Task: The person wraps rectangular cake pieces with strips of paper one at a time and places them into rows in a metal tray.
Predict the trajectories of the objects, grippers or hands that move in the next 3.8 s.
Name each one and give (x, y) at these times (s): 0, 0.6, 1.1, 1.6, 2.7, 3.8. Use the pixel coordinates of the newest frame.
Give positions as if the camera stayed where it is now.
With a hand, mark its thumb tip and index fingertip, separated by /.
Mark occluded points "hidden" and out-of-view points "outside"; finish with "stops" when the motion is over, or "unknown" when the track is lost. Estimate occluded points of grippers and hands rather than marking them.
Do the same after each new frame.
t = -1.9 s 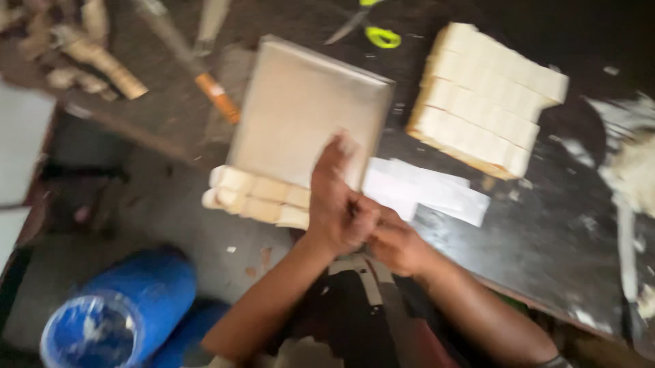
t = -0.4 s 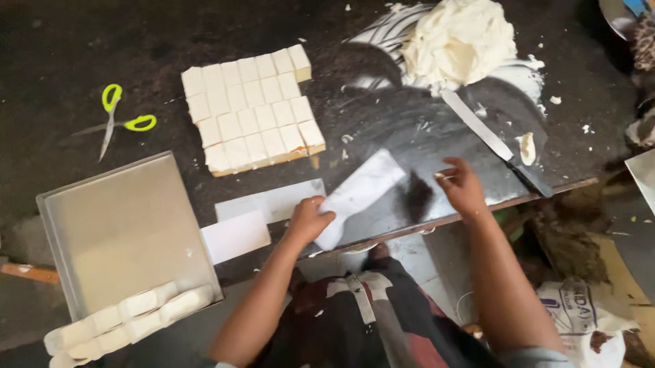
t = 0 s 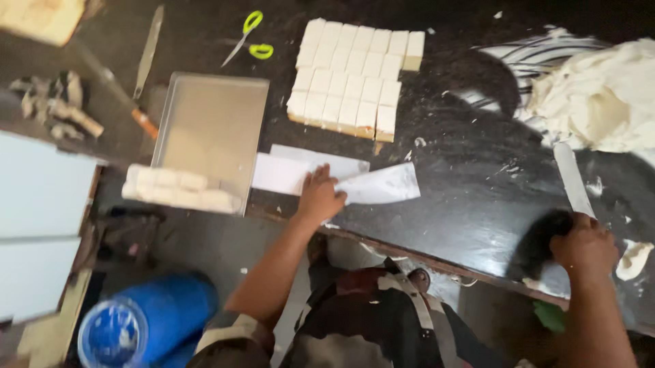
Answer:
palette knife with dark handle: (576, 199) (568, 209) (580, 318) (547, 311) (510, 235) (444, 230)
white paper strip: (374, 186) (359, 177) (463, 244) (459, 203) (456, 212) (459, 207)
left hand: (341, 193)/(333, 182) (338, 189)/(337, 177) (424, 234)/(440, 228) (425, 214)/(431, 184) (423, 224)/(419, 176) (401, 230)/(399, 224)
right hand: (560, 242)/(574, 221) (558, 231)/(582, 208) (591, 308)/(589, 289) (566, 322)/(579, 298) (509, 256)/(515, 240) (437, 249)/(442, 231)

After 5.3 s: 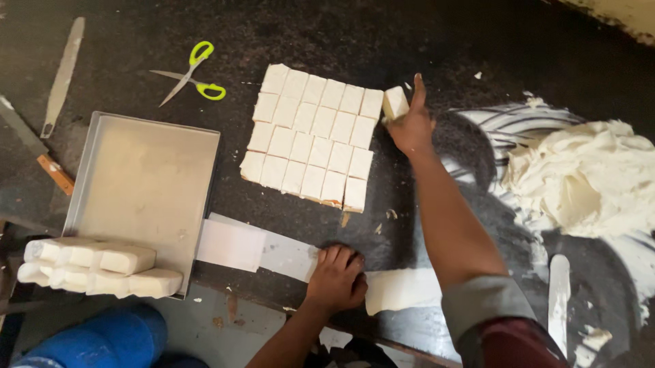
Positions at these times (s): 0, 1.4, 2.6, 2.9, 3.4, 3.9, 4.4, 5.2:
white paper strip: (409, 289) (409, 289) (418, 288) (423, 294) (413, 290) (413, 286) (404, 294) (400, 297)
frosted rectangular cake piece: (396, 103) (468, 283) (462, 285) (471, 289) (449, 284) (444, 279) (417, 288) (401, 291)
right hand: (387, 123)/(423, 77) (461, 295)/(487, 293) (449, 296)/(489, 288) (456, 302)/(494, 291) (441, 296)/(464, 295) (434, 293)/(464, 286) (408, 302)/(432, 296) (396, 305)/(441, 279)

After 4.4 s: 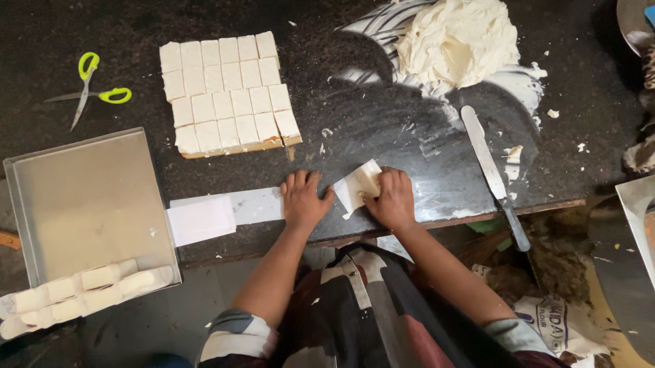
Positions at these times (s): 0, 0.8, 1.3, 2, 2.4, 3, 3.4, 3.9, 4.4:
palette knife with dark handle: (494, 180) (494, 180) (494, 180) (494, 180) (494, 180) (494, 180) (494, 180) (514, 165) (554, 165)
white paper strip: (357, 186) (357, 191) (324, 203) (123, 261) (130, 266) (130, 266) (130, 266) hidden hidden
white paper strip: (250, 206) (250, 206) (250, 206) (250, 206) (250, 206) (260, 206) (282, 207) (326, 207) (356, 210)
frosted rectangular cake piece: (367, 180) (357, 190) (324, 199) (140, 253) (148, 252) stops
left hand: (330, 189)/(319, 178) (318, 194)/(316, 179) (317, 216)/(297, 206) outside outside (191, 234)/(188, 194) (252, 230)/(204, 190) (322, 216)/(323, 207) (356, 226)/(354, 215)
right hand: (366, 195)/(380, 178) (358, 201)/(382, 163) (330, 211)/(331, 197) (145, 260)/(128, 241) (150, 250)/(129, 239) (278, 207)/(283, 182) (310, 195)/(304, 191) (508, 188)/(525, 164) (548, 203)/(565, 170)

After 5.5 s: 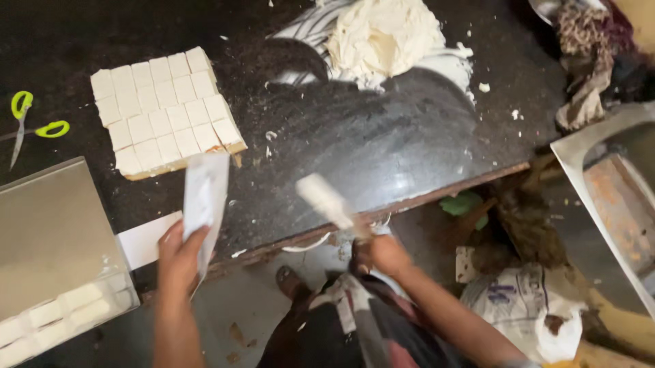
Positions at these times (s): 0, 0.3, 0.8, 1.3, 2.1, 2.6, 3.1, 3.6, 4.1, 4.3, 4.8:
palette knife with dark handle: (340, 213) (410, 181) (442, 247) (425, 220) (393, 171) (326, 216) (333, 206) (419, 138) (443, 155) stops
white paper strip: (205, 204) (278, 192) (342, 169) (345, 168) (331, 181) (326, 179) (325, 178) (332, 170) stops
frosted rectangular cake piece: (229, 134) (229, 134) (229, 134) (229, 134) (229, 134) (229, 134) (229, 134) (229, 134) (247, 142) (250, 135) (378, 129)
frosted rectangular cake piece: (218, 108) (218, 108) (218, 108) (218, 108) (218, 108) (218, 108) (218, 108) (218, 108) (218, 108) (233, 116) (234, 119)
left hand: (205, 229)/(205, 220) (267, 208)/(267, 199) (336, 178)/(324, 166) (339, 181)/(327, 173) (301, 212)/(300, 211) (294, 225)/(294, 213) (295, 223)/(294, 214) (296, 225)/(294, 214) (305, 221)/(303, 212) stops
right hand: (361, 251)/(366, 246) (418, 224)/(422, 191) (453, 275)/(456, 255) (438, 237)/(439, 206) (402, 186)/(410, 184) (333, 242)/(326, 221) (341, 228)/(334, 210) (416, 150)/(418, 140) (256, 161)/(248, 113) (258, 160)/(252, 107) (380, 134)/(396, 97)

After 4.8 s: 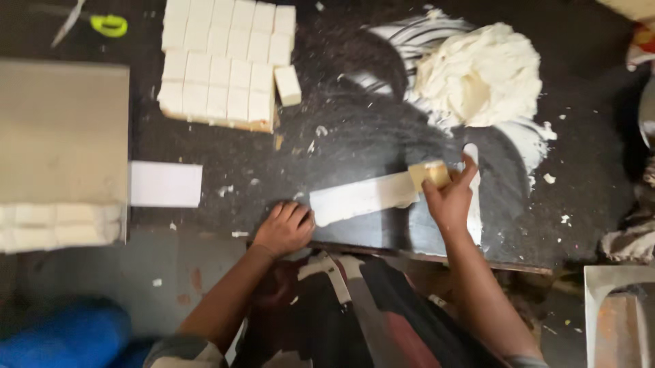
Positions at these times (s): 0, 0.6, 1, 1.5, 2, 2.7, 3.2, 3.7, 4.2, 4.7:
white paper strip: (366, 196) (366, 196) (366, 196) (353, 200) (340, 204) (341, 207) (335, 210) (306, 220) (79, 142) (30, 178)
frosted rectangular cake piece: (429, 176) (413, 192) (407, 195) (393, 196) (367, 195) (359, 199) (339, 206) (310, 217) (92, 138) (44, 177)
left hand: (310, 226)/(311, 215) (306, 229)/(308, 216) (306, 228)/(307, 216) (304, 230)/(307, 216) (305, 230)/(307, 218) (310, 233)/(313, 211) (309, 234)/(308, 214) (244, 240)/(236, 222) outside outside
right hand: (429, 182)/(467, 155) (428, 195)/(466, 180) (411, 200)/(424, 198) (381, 208)/(407, 198) (369, 204)/(387, 192) (357, 212)/(376, 195) (332, 229)/(357, 199) (303, 239)/(316, 195) (65, 167)/(31, 93) (8, 183)/outside

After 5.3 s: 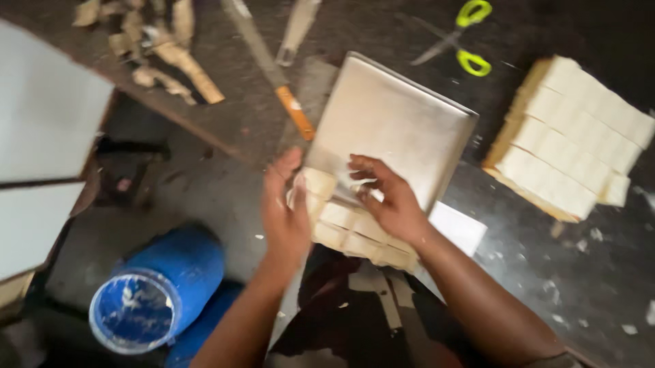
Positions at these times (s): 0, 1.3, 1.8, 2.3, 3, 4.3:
white paper strip: (318, 184) (286, 190) stops
white paper strip: (458, 228) (422, 226) (436, 239) (445, 245) (444, 241) (470, 246)
frosted rectangular cake piece: (318, 183) (287, 189) stops
left hand: (300, 177)/(292, 152) (374, 286)/(362, 269) (358, 272)/(358, 263) (360, 274)/(362, 266) (359, 277)/(359, 271) (460, 247)/(472, 231)
right hand: (362, 196)/(350, 161) (443, 223)/(448, 210) (462, 239)/(459, 223) (479, 255)/(474, 230) (483, 253)/(481, 227) (494, 240)/(496, 236)

